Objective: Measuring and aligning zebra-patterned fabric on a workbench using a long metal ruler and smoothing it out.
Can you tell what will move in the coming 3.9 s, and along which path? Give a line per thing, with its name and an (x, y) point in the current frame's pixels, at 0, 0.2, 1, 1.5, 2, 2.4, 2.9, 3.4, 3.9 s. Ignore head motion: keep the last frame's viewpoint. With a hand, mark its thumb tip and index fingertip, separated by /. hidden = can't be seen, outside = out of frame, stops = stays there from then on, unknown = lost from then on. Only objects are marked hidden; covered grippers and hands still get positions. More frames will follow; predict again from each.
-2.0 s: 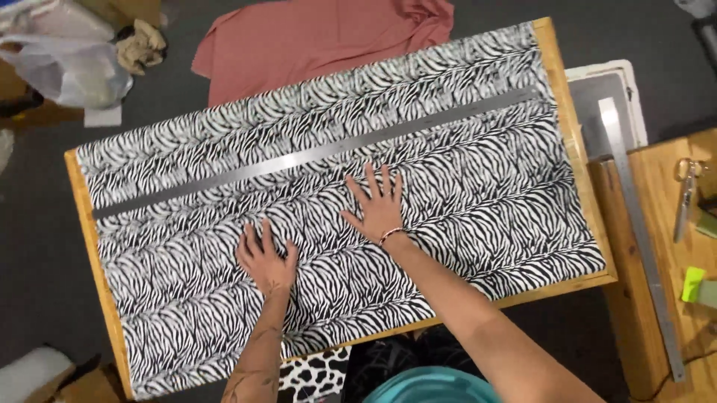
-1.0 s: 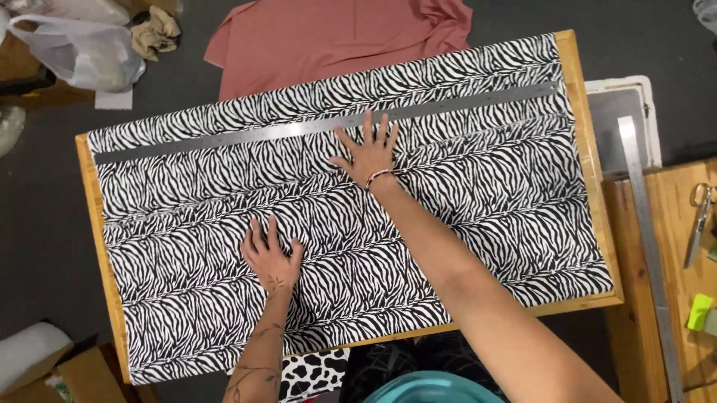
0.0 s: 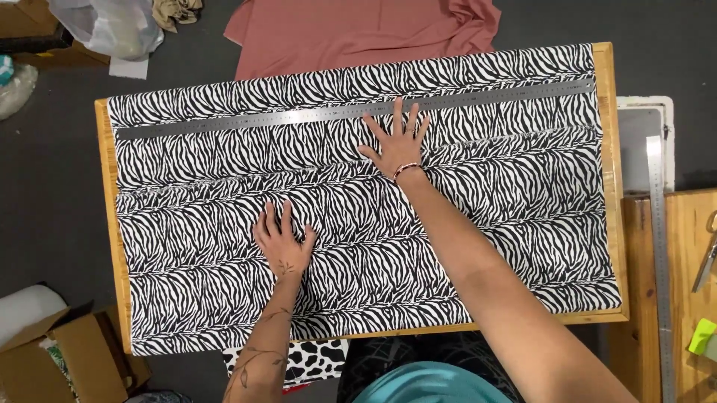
left hand: (307, 224)/(288, 200) (307, 224)/(287, 200) (307, 223)/(288, 200) (290, 201)/(283, 202) (231, 124)/(203, 116) (233, 125)/(204, 114) (239, 129)/(207, 118) stops
right hand: (356, 145)/(365, 112) (356, 146)/(365, 112) (357, 147)/(368, 108) (474, 109)/(494, 85) (494, 117)/(515, 93) (498, 117)/(510, 93) (520, 107)/(544, 85) stops

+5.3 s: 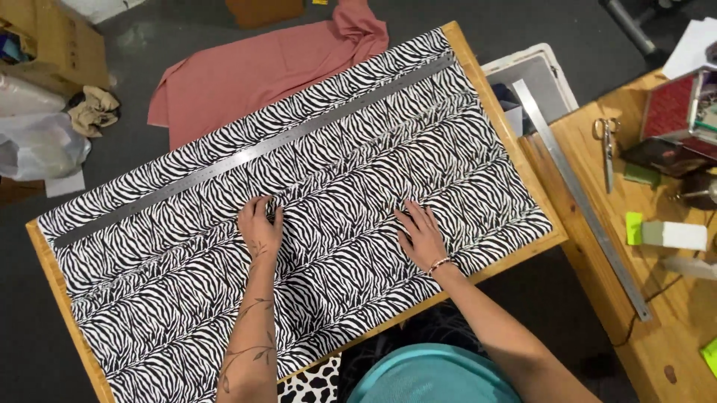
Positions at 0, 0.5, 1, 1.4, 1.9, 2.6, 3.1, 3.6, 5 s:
long metal ruler: (267, 147) (267, 147) (267, 147) (267, 147) (267, 147) (267, 147) (270, 147) (290, 153) (516, 191)
zebra-patterned fabric: (297, 229) (297, 229) (297, 229) (297, 229) (297, 229) (297, 229) (297, 229) (297, 229) (286, 241)
left hand: (278, 206)/(269, 197) (340, 254)/(318, 233) (340, 255)/(318, 234) (339, 255)/(317, 234) (339, 256)/(317, 234) (338, 258)/(315, 236) (336, 254)/(309, 231) (337, 256)/(315, 234) (299, 228)/(274, 215)
right hand: (397, 228)/(393, 209) (396, 231)/(393, 211) (396, 230)/(392, 210) (396, 231)/(392, 210) (396, 231)/(392, 210) (326, 169)/(324, 159) (307, 133)/(303, 121) (308, 146)/(308, 140) (520, 210)/(530, 200)

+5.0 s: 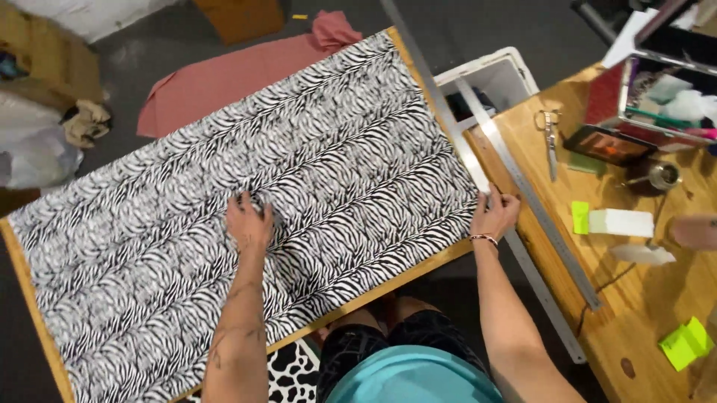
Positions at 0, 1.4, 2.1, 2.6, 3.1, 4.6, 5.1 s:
long metal ruler: (479, 177) (419, 134) stops
zebra-patterned fabric: (258, 218) (236, 252) (95, 232) (73, 248) (224, 316) outside (139, 277)
left hand: (267, 204)/(244, 191) (261, 334)/(262, 307) (94, 340)/(82, 329) outside outside unknown
right hand: (483, 194)/(491, 184) (182, 252)/(172, 215) outside outside (459, 242)/(443, 221) outside (459, 171)/(460, 141)

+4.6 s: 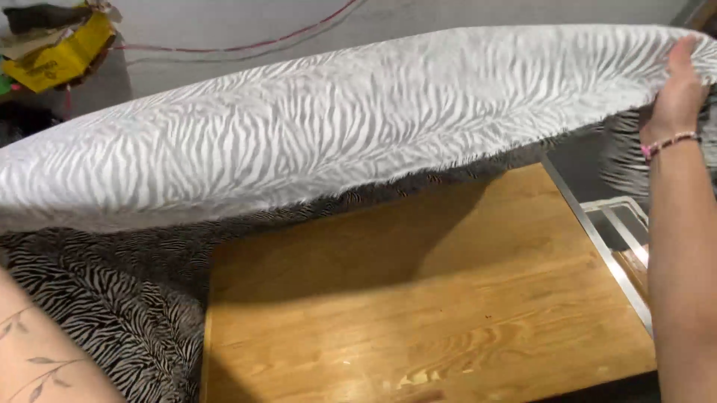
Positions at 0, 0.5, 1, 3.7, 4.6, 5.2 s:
zebra-patterned fabric: (336, 140) (361, 293) outside (415, 361) (396, 288) (391, 284)
right hand: (689, 35)/(666, 30) (706, 245)/(691, 227) outside unknown

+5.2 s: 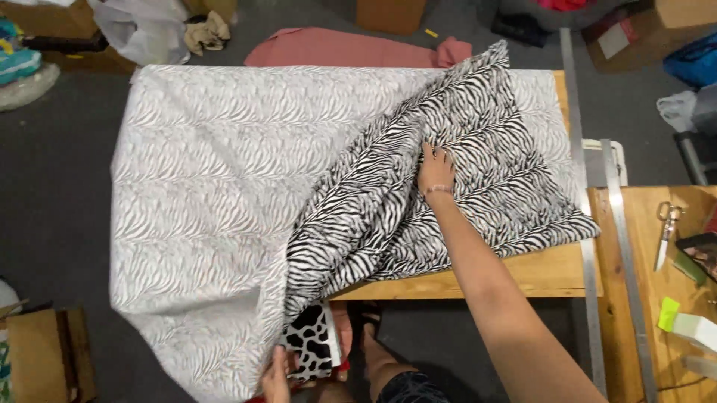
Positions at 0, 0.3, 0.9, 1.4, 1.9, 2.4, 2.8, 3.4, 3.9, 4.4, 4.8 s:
zebra-patterned fabric: (336, 190) (304, 199) (221, 177) (269, 192) (226, 188) (204, 184) (188, 202) (238, 203) (239, 196) (260, 192) (244, 203)
left hand: (281, 353)/(290, 356) (173, 377)/(192, 340) outside (69, 254)/(66, 249) (101, 274)/(111, 262) (99, 275)/(148, 260) outside (115, 207)/(100, 181) (138, 197)/(128, 174) (115, 306)/(106, 307) (129, 323)/(124, 313)
right hand: (422, 167)/(429, 143) (404, 188)/(410, 159) (401, 193)/(410, 164) (398, 195)/(420, 166) (257, 262)/(258, 227) (249, 258)/(236, 248) (284, 291)/(263, 281) (264, 311)/(254, 293) (213, 261)/(223, 249) (171, 134)/(177, 130) (160, 114)/(176, 113)

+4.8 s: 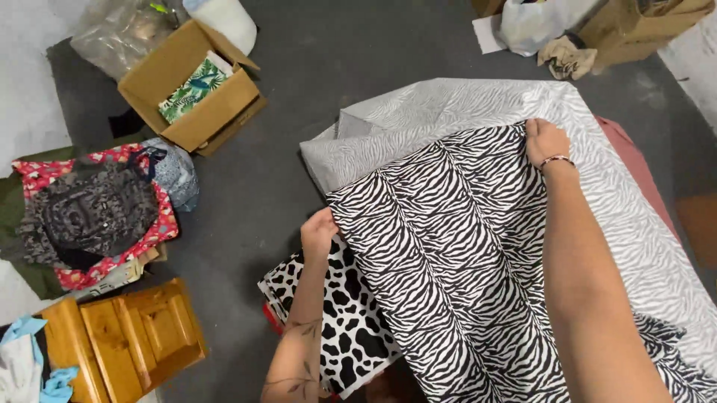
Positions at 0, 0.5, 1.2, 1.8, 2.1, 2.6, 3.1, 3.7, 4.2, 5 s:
zebra-patterned fabric: (493, 257) (502, 252) (501, 246) (513, 242) (529, 242) (520, 247) (554, 306) (587, 366) (585, 394) outside
left hand: (330, 219)/(334, 206) (363, 206)/(375, 197) (371, 172)/(381, 178) (355, 173)/(342, 203) (358, 176)/(356, 187) (345, 159)/(336, 159) (348, 177)/(344, 174) (354, 166)/(343, 175) (340, 166)/(334, 154) (670, 389)/(659, 349)
right hand: (529, 117)/(531, 126) (530, 114)/(531, 124) (519, 129)/(530, 137) (567, 112)/(570, 121) (592, 115)/(590, 129) (577, 118)/(578, 129) (666, 382)/(680, 377) outside outside outside

